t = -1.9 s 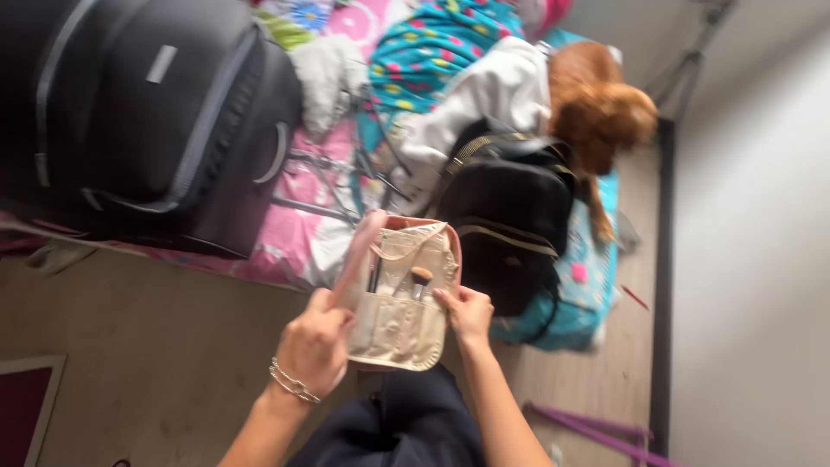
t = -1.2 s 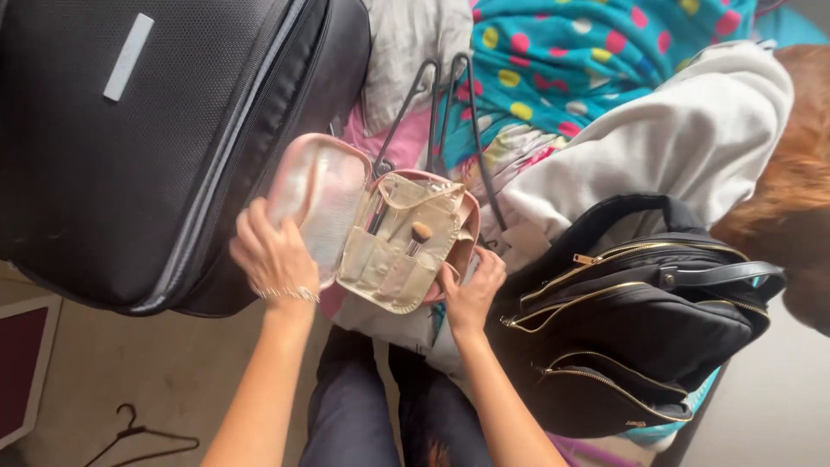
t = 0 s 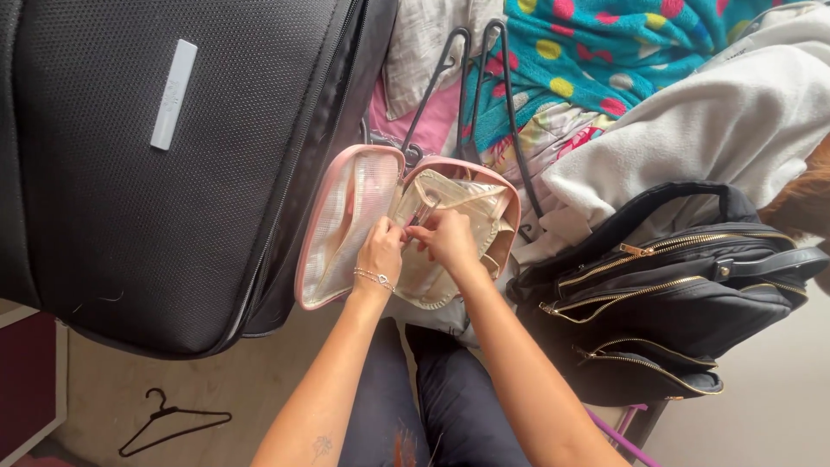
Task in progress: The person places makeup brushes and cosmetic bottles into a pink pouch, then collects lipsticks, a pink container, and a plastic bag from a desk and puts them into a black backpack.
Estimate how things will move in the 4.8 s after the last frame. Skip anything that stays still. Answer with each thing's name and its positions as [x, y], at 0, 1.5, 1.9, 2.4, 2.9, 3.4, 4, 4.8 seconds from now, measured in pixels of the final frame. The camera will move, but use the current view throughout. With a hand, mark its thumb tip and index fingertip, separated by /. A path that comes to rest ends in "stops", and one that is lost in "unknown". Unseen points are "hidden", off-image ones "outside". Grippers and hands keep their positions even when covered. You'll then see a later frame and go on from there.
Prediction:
slim pink-handled makeup brush: hidden hidden hidden hidden hidden hidden [421, 168] [469, 220]
left hand: [401, 242]/[402, 239] [396, 227]/[394, 183] [378, 213]/[383, 188] [381, 215]/[386, 188] [382, 217]/[386, 179] [379, 219]/[385, 182] [381, 220]/[382, 187] [403, 246]/[408, 227]
right hand: [411, 226]/[418, 232] [382, 314]/[389, 266] [427, 253]/[436, 266] [431, 259]/[442, 244] [414, 193]/[435, 174] [425, 151]/[420, 169] [418, 179]/[427, 167] [466, 217]/[446, 213]

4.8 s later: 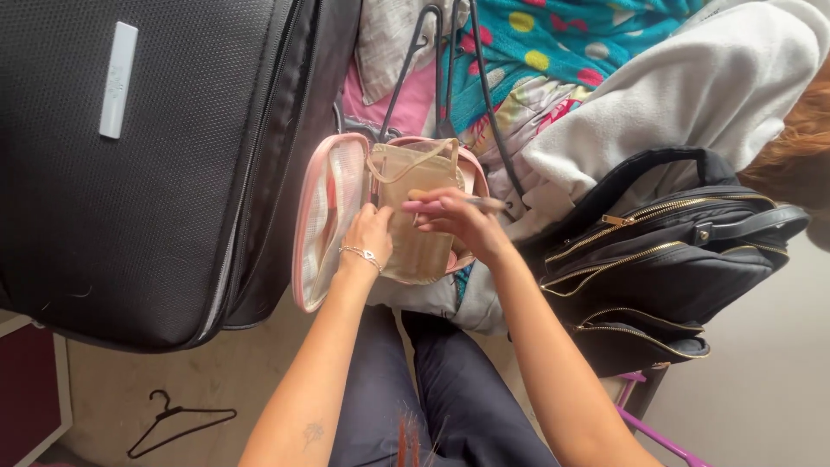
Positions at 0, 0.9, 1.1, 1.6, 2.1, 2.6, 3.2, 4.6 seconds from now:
slim pink-handled makeup brush: [451, 204] [384, 209] [409, 225] stops
large pink blush brush: hidden hidden hidden hidden hidden hidden [465, 249] [452, 200]
left hand: [387, 234]/[390, 214] [373, 228]/[380, 229] [373, 228]/[375, 227] [354, 241]/[343, 208] [352, 228]/[340, 195] [351, 225]/[344, 214] [422, 232]/[378, 199] [431, 232]/[431, 234]
right hand: [445, 200]/[425, 197] [405, 224]/[399, 171] [400, 217]/[400, 184] [404, 261]/[396, 248] [402, 241]/[402, 227] [400, 243]/[421, 226] [468, 254]/[468, 260] [445, 166]/[471, 132]

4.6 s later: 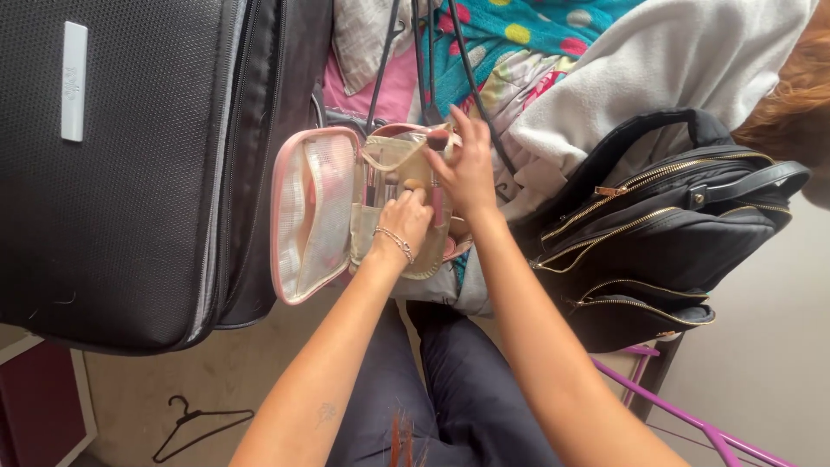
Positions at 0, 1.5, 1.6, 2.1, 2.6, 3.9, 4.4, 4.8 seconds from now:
large pink blush brush: [437, 182] [436, 216] stops
beige concealer tube with dark red cap: hidden [376, 209] [377, 205] [528, 203] [405, 192] [400, 202] [400, 194] [398, 185]
left hand: [422, 217]/[423, 219] [341, 214]/[325, 189] [345, 213]/[328, 187] [425, 255]/[398, 204] [380, 228]/[387, 210] [378, 210]/[382, 206] [386, 227]/[394, 223] [378, 215]/[381, 216]
right hand: [429, 148]/[452, 111] [370, 229]/[370, 244] [374, 226]/[373, 235] [559, 188]/[548, 185] [417, 179]/[434, 166] [407, 176]/[410, 165] [411, 171]/[413, 164] [410, 160]/[411, 153]

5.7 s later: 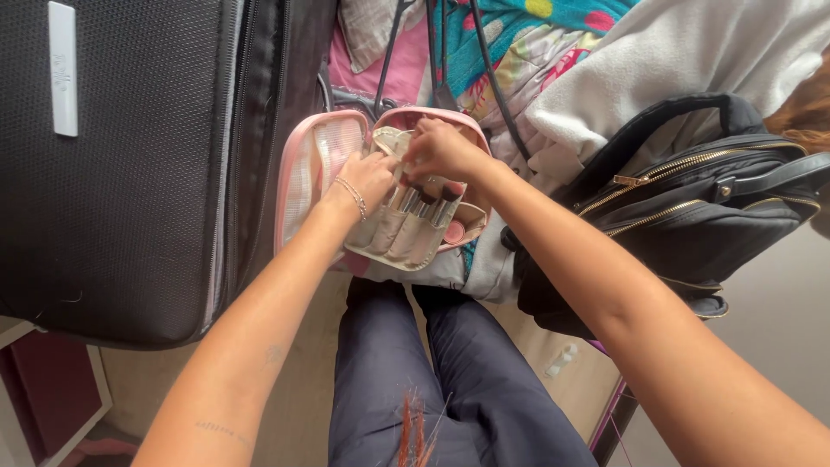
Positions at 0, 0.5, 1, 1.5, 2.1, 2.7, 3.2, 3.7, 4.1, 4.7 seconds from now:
pink makeup pouch: [399, 189] [404, 190] [403, 193] [402, 191] [404, 184] [403, 181] [405, 151] [409, 149] [407, 144] [418, 154]
foundation bottle with clear cap: hidden hidden hidden hidden hidden [388, 229] [428, 174] [401, 214] [411, 220] [404, 212]
left hand: [381, 185]/[384, 184] [397, 221]/[377, 216] [396, 226]/[378, 221] [425, 215]/[381, 184] [350, 188]/[322, 159] [358, 185]/[338, 148] [360, 146]/[334, 107] [356, 159]/[341, 112] [355, 179]/[340, 138] [388, 222]/[400, 194]
right hand: [411, 181]/[408, 165] [420, 238]/[398, 170] [424, 242]/[396, 174] [410, 268]/[431, 231] [386, 219]/[420, 197] [396, 239]/[431, 183] [415, 181]/[440, 167] [393, 222]/[409, 199] [416, 230]/[424, 209] [388, 224]/[406, 198]

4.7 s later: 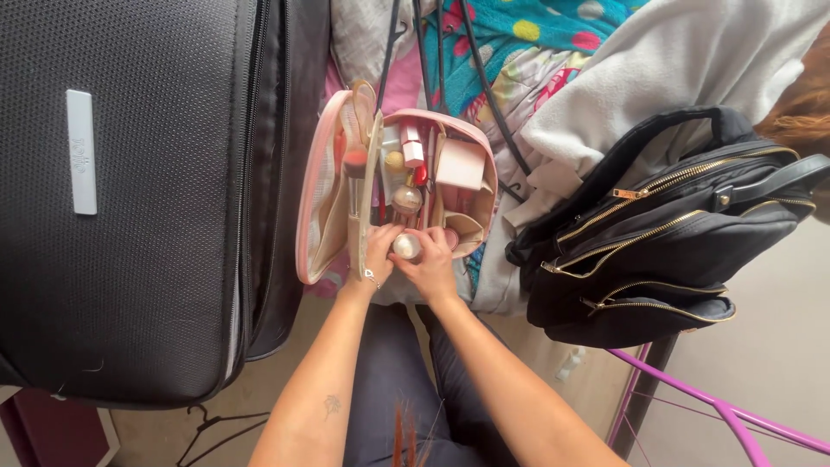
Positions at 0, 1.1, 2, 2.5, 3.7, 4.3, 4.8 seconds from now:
pink makeup pouch: [415, 184] [411, 184] [394, 192] [406, 190] [407, 200] [464, 233] outside
left hand: [390, 253]/[401, 225] [394, 242]/[395, 219] [376, 232]/[351, 206] [352, 201]/[327, 185] [358, 218]/[333, 211] [385, 263]/[360, 224] outside
right hand: [392, 258]/[407, 230] [392, 240]/[421, 223] [408, 230]/[399, 173] [384, 218]/[385, 180] [372, 272]/[392, 233] [413, 330]/[445, 281] outside

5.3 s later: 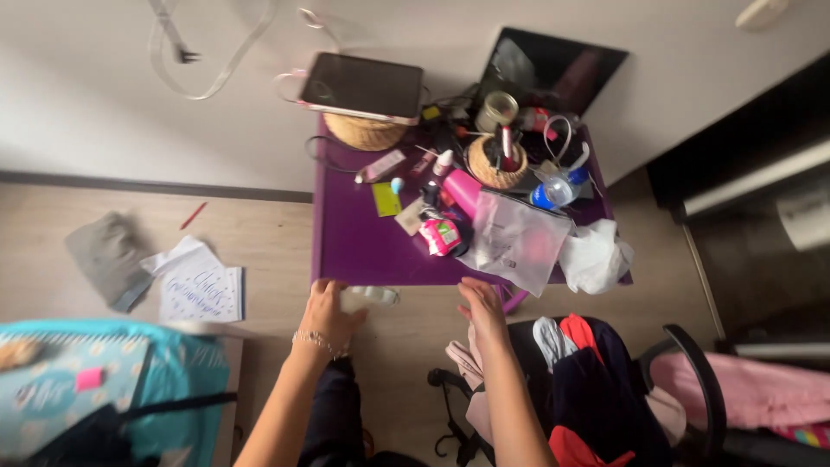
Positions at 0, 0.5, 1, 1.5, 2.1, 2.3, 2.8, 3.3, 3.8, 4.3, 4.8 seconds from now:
red lip tint with peach cap: [424, 162] [424, 162] [424, 162] [431, 156] [430, 164] [438, 165] [451, 163] [457, 164] [452, 181] [471, 199] [461, 201]
coral lip gloss with white cap: hidden hidden [438, 176] [444, 173] [452, 170] [456, 173] [465, 174] [471, 175] [471, 189] [491, 208] [481, 211]
red-pink lipstick tube: [506, 143] [506, 143] [506, 143] [506, 143] [506, 143] [506, 143] [510, 141] [468, 167] [461, 179] [477, 196] [467, 197]
frosted plastic zip bag: [516, 241] [516, 241] [516, 241] [516, 241] [516, 241] [516, 241] [516, 241] [516, 241] [514, 249] [686, 217] [622, 118]
left hand: [365, 311]/[342, 282] [407, 222]/[397, 214] [409, 186]/[399, 171] [434, 165]/[420, 158] [443, 168]/[447, 165] [454, 177]/[449, 174] [470, 175]/[465, 175] [474, 173]/[474, 174] [474, 185]/[473, 181] [493, 202]/[492, 202] [484, 206]/[483, 207]
right hand: [464, 286]/[463, 281] [428, 224]/[437, 198] [443, 190]/[443, 176] [431, 197]/[440, 186] [452, 162]/[459, 166] [473, 164]/[473, 159] [504, 140]/[518, 139] [488, 178]/[486, 176] [566, 235]/[572, 240] [764, 176]/[752, 181] [660, 123]/[652, 130]

